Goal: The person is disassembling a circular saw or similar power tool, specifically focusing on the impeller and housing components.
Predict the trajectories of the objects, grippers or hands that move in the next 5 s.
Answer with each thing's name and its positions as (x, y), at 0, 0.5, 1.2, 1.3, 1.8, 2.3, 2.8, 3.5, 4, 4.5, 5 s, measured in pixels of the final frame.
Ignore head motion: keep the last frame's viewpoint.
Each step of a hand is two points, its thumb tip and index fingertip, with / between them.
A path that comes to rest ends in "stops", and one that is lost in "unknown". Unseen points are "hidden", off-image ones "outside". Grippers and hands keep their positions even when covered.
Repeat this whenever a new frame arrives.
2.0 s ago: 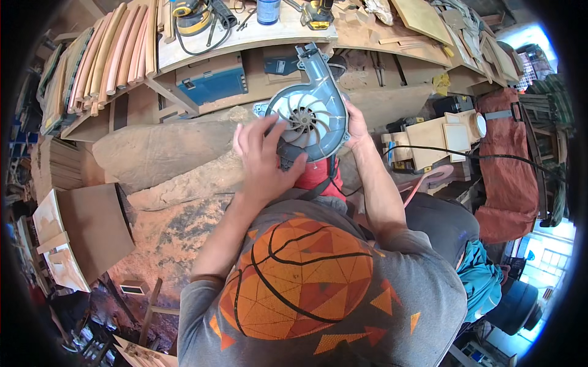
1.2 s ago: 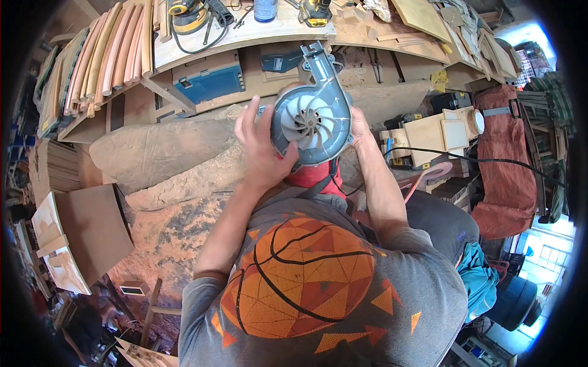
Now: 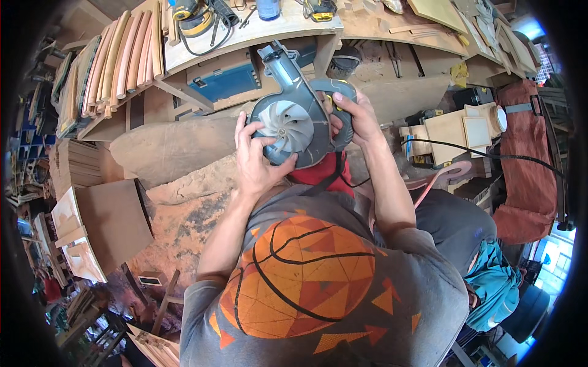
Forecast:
grey electric blower with exposed impeller: (299, 119) (291, 104) (307, 81) (304, 78) (316, 76) (306, 88) (295, 97) (296, 98) (316, 84) (304, 103) (311, 104)
left hand: (289, 153)/(274, 138) (254, 154)/(270, 122) (269, 184)/(260, 152) (259, 158)/(231, 117) (258, 151)/(229, 117) (319, 139)/(292, 73) (285, 134)/(258, 91) (266, 127)/(238, 93) (250, 194)/(247, 142) (269, 113)/(259, 92) (244, 162)/(251, 140)
right hand: (335, 94)/(329, 91) (314, 131)/(337, 100) (366, 70)/(364, 59) (366, 66)/(361, 56) (378, 62)/(372, 55) (369, 69)/(355, 66) (351, 72)/(348, 62) (354, 72)/(351, 64) (376, 72)/(372, 65) (355, 81)/(355, 72) (337, 99)/(347, 76)

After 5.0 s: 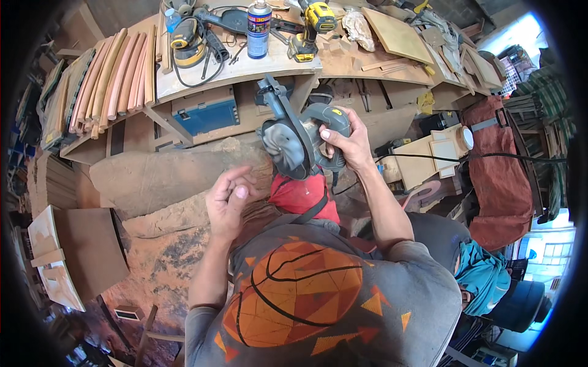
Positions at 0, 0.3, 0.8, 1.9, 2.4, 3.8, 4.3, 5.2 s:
grey electric blower with exposed impeller: (299, 138) (299, 136) (302, 134) (312, 140) (314, 144) (303, 143) (306, 139) (304, 135)
left hand: (244, 186)/(249, 168) (237, 187)/(241, 178) (251, 198)/(249, 192) (257, 193)/(253, 185) (312, 114)/(309, 90) (294, 169)/(272, 146) (289, 158)/(271, 138) (298, 153)/(267, 128)
right hand: (322, 132)/(329, 112) (320, 134)/(329, 114) (328, 138)/(334, 115) (341, 139)/(344, 122) (340, 145)/(342, 128) (331, 147)/(334, 125) (337, 140)/(339, 122) (333, 136)/(336, 119)

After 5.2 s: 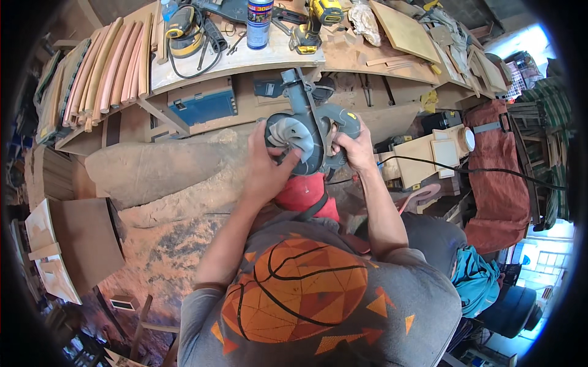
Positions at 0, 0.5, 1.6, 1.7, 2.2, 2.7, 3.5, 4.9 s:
left hand: (297, 153)/(264, 125) (321, 200)/(324, 170) (308, 196)/(311, 153) (291, 168)/(276, 138) (261, 154)/(244, 135) (247, 164)/(238, 148) (248, 166)/(240, 151) (277, 144)/(267, 127)
right hand: (334, 135)/(338, 118) (335, 126)/(339, 114) (338, 129)/(341, 114) (340, 130)/(342, 114) (338, 142)/(337, 113) (349, 117)/(342, 107) (343, 117)/(343, 108) (342, 114)/(340, 112)

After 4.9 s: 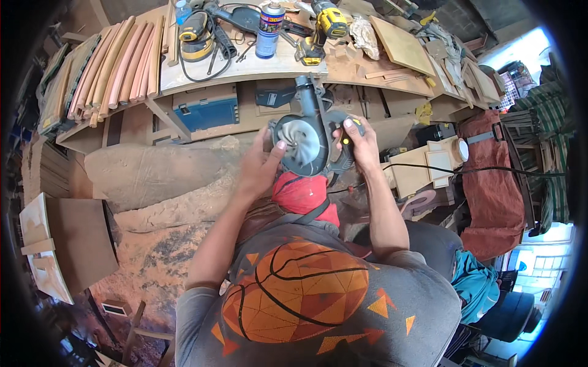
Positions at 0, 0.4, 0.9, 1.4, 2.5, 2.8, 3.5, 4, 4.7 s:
grey electric blower with exposed impeller: (308, 136) (307, 137) (310, 134) (306, 132) (312, 149) (312, 151) (321, 155) (326, 155) (329, 157)
left hand: (284, 146)/(274, 131) (290, 144)/(290, 136) (279, 143)/(270, 132) (289, 141)/(289, 135) (280, 165)/(279, 158) (280, 162)/(283, 157) (291, 170)/(293, 161) (298, 169)/(301, 161) (302, 172)/(305, 163)
right hand: (345, 120)/(342, 119) (345, 120)/(343, 119) (347, 113)/(345, 117) (343, 112)/(342, 117) (332, 110)/(322, 121) (335, 115)/(325, 124) (343, 118)/(333, 124) (347, 120)/(336, 125) (347, 122)/(337, 127)

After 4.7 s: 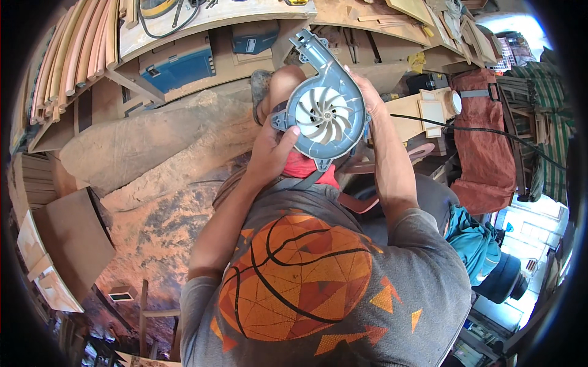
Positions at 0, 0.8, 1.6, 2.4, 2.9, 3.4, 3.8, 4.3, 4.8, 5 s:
grey electric blower with exposed impeller: (325, 107) (310, 106) (308, 101) (297, 103) (293, 103) (290, 108) (284, 108) stops
left hand: (295, 128)/(298, 115) (277, 126)/(277, 115) (279, 131)/(278, 108) (293, 152)/(290, 134) (255, 122)/(241, 111) (242, 101)/(218, 84) (211, 104)/(240, 94) (211, 101)/(240, 93) (223, 100)/(240, 94) (226, 103)/(241, 97)
right hand: (344, 68)/(332, 73) (338, 63)/(324, 70) (331, 60)/(318, 68) (323, 58)/(313, 68) (323, 56)/(314, 67) (320, 63)/(313, 72) (322, 68)/(312, 73) (313, 71)/(309, 72) (318, 89)/(313, 67) (315, 102)/(312, 68)

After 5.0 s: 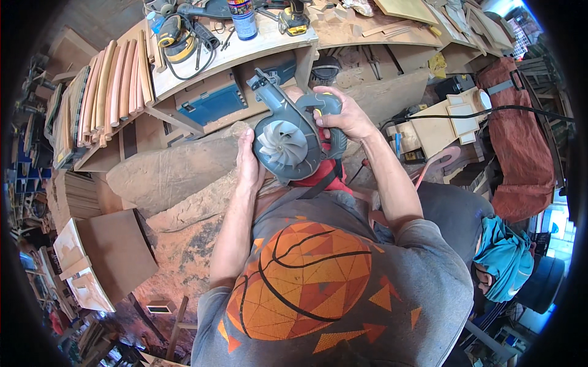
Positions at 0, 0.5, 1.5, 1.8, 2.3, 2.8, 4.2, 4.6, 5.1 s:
grey electric blower with exposed impeller: (293, 134) (293, 136) (297, 136) (300, 129) (305, 135) (294, 123) (285, 125) (315, 119) (309, 121)
left hand: (246, 132)/(260, 126) (248, 134)/(256, 127) (256, 140)/(255, 134) (257, 140)/(259, 128) (299, 193)/(297, 155) (304, 151)/(294, 127) (305, 146)/(289, 120) (322, 145)/(313, 114) (322, 141)/(306, 108)
right hand: (317, 122)/(314, 92) (319, 120)/(315, 95) (327, 117)/(315, 95) (322, 103)/(309, 91) (324, 84)/(310, 91) (306, 82)/(297, 95) (301, 145)/(290, 134) (316, 138)/(311, 126) (327, 137)/(308, 120)

